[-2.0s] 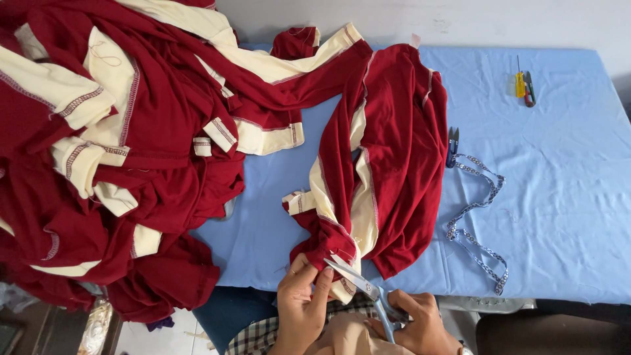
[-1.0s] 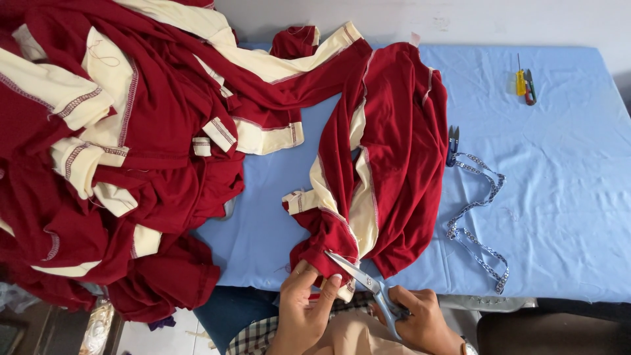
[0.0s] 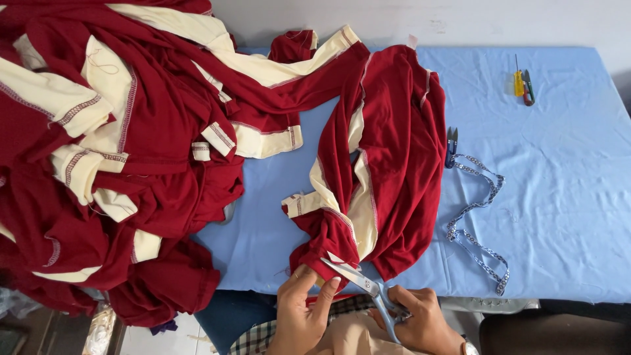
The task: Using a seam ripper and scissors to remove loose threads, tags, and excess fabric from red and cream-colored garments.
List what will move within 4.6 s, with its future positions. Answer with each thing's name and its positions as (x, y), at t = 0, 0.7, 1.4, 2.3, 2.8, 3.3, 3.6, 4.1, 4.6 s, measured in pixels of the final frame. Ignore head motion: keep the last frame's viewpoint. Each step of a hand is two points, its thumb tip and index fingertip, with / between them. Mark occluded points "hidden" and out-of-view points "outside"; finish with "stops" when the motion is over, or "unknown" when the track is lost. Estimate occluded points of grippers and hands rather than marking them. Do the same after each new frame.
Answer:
left hand: (335, 279)/(336, 270) (333, 279)/(332, 275) (323, 272)/(334, 265) (333, 279)/(330, 284) (327, 276)/(332, 263) (329, 280)/(330, 260) (329, 278)/(331, 277) (330, 277)/(331, 249) (330, 278)/(328, 249)
right hand: (370, 311)/(392, 307) (368, 321)/(393, 310) (374, 315)/(394, 310) (368, 313)/(390, 306) (366, 328)/(390, 312) (365, 318)/(386, 304) (371, 307)/(390, 304) (365, 324)/(388, 308) (368, 309)/(389, 306)

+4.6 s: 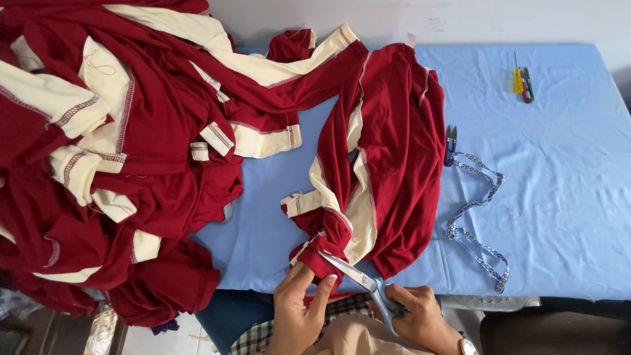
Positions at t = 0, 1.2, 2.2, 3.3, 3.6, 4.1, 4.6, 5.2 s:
left hand: (330, 276)/(328, 247) (326, 274)/(334, 261) (327, 276)/(327, 256) (323, 272)/(319, 285) (325, 273)/(318, 279) (324, 274)/(324, 274) (325, 275)/(324, 266) (324, 271)/(321, 243)
right hand: (369, 307)/(389, 304) (370, 310)/(390, 307) (368, 318)/(390, 306) (367, 321)/(390, 312) (366, 323)/(390, 311) (365, 328)/(391, 315) (371, 328)/(394, 314) (372, 315)/(394, 318)

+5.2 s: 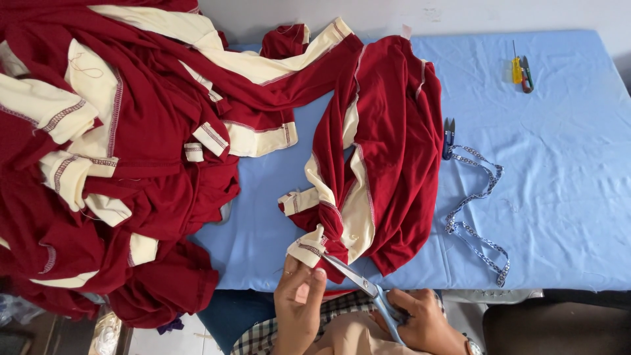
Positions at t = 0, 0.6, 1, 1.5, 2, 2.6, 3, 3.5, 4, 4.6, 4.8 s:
left hand: (321, 269)/(319, 240) (328, 273)/(328, 248) (326, 273)/(328, 251) (323, 269)/(325, 248) (331, 274)/(338, 262) (323, 271)/(331, 255) (329, 276)/(333, 277) (327, 275)/(331, 272) (326, 276)/(333, 265) (328, 277)/(336, 268) (330, 279)/(336, 274)

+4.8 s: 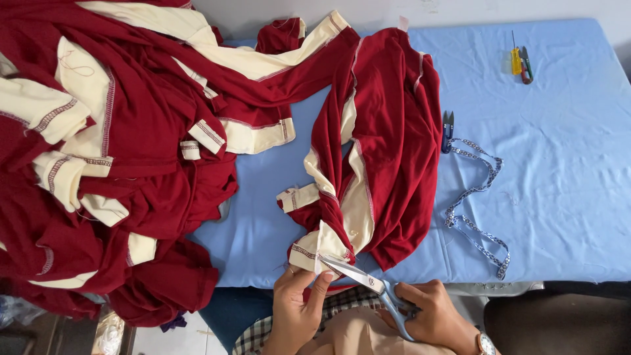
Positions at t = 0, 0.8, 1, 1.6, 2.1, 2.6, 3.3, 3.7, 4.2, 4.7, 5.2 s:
large scissors with light blue handles: (377, 285) (367, 299) (383, 307) (380, 297) (383, 290) (391, 276) (384, 263) (391, 273) (388, 231) (390, 263) (351, 224)
left hand: (327, 274)/(334, 269) (310, 262)/(316, 255) (302, 261)/(298, 280) (298, 263)/(298, 281) (315, 270)/(318, 266) (318, 275)/(314, 286) (315, 274)/(311, 281) (318, 270)/(317, 272) (315, 261)/(327, 245) (264, 254)/(271, 230) (256, 244)/(256, 214)
right hand: (378, 312)/(400, 306) (369, 336)/(385, 331) (406, 351)/(407, 337) (405, 338)/(408, 323) (411, 329)/(411, 313) (421, 311)/(422, 293) (411, 294)/(421, 280) (412, 306)/(415, 288) (391, 297)/(387, 265) (375, 314)/(390, 297) (361, 253)/(368, 242)

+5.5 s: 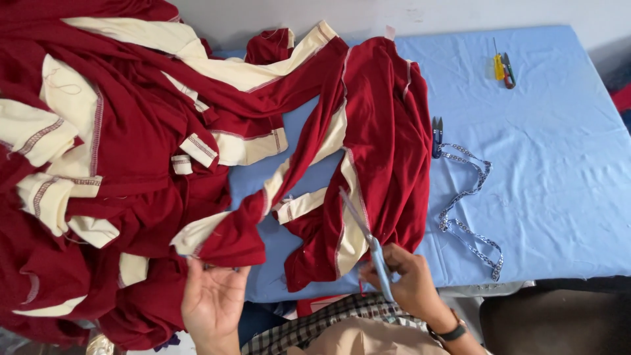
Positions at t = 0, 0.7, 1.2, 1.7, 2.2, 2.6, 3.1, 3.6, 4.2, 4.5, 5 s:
large scissors with light blue handles: (372, 243) (475, 301) (488, 283) (458, 196) (464, 159) (423, 64) (411, 191) (406, 218) (459, 198) (427, 206) (404, 261)
red and cream long-sleeved shirt: (369, 166) (364, 164) (361, 163) (329, 157) (313, 155) (317, 163) (317, 162) (326, 161) (322, 158) (323, 155) (318, 165)
right hand: (364, 274)/(376, 272) (470, 352)/(491, 348) (457, 312)/(473, 311) (419, 227)/(441, 235) (413, 191)/(432, 191) (391, 124)/(406, 123) (387, 230)/(401, 230) (385, 273)/(407, 250) (419, 246)/(430, 237) (404, 254)/(416, 242) (398, 303)/(408, 298)

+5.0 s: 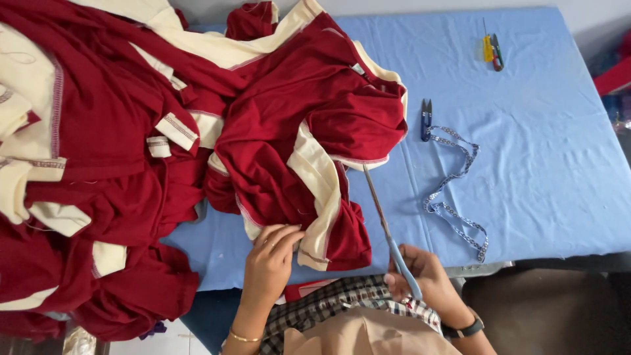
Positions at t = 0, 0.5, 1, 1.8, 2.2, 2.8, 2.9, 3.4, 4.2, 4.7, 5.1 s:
large scissors with light blue handles: (388, 237) (363, 286) (365, 291) (377, 291) (398, 259) (431, 231) (415, 239) (525, 130) (442, 128) (429, 172) (364, 271)
red and cream long-sleeved shirt: (304, 140) (299, 140) (299, 140) (297, 139) (303, 139) (323, 137) (321, 139) (317, 141) (310, 142) (302, 146) (301, 145)
left hand: (292, 238)/(302, 229) (303, 256)/(299, 255) (299, 255)/(300, 254) (295, 268)/(301, 256) (330, 245)/(330, 243) (309, 207)/(304, 203) (299, 215)/(295, 205) (279, 227)/(275, 219) (312, 244)/(290, 239) (276, 235)/(270, 257) (279, 241)/(280, 218)
right hand: (383, 277)/(392, 272) (373, 325)/(386, 317) (382, 330)/(384, 323) (411, 329)/(401, 320) (423, 299)/(409, 295) (396, 270)/(414, 238) (381, 266)/(407, 236) (441, 182)/(458, 174) (400, 164)/(419, 158) (398, 211)/(409, 198) (364, 300)/(387, 295)

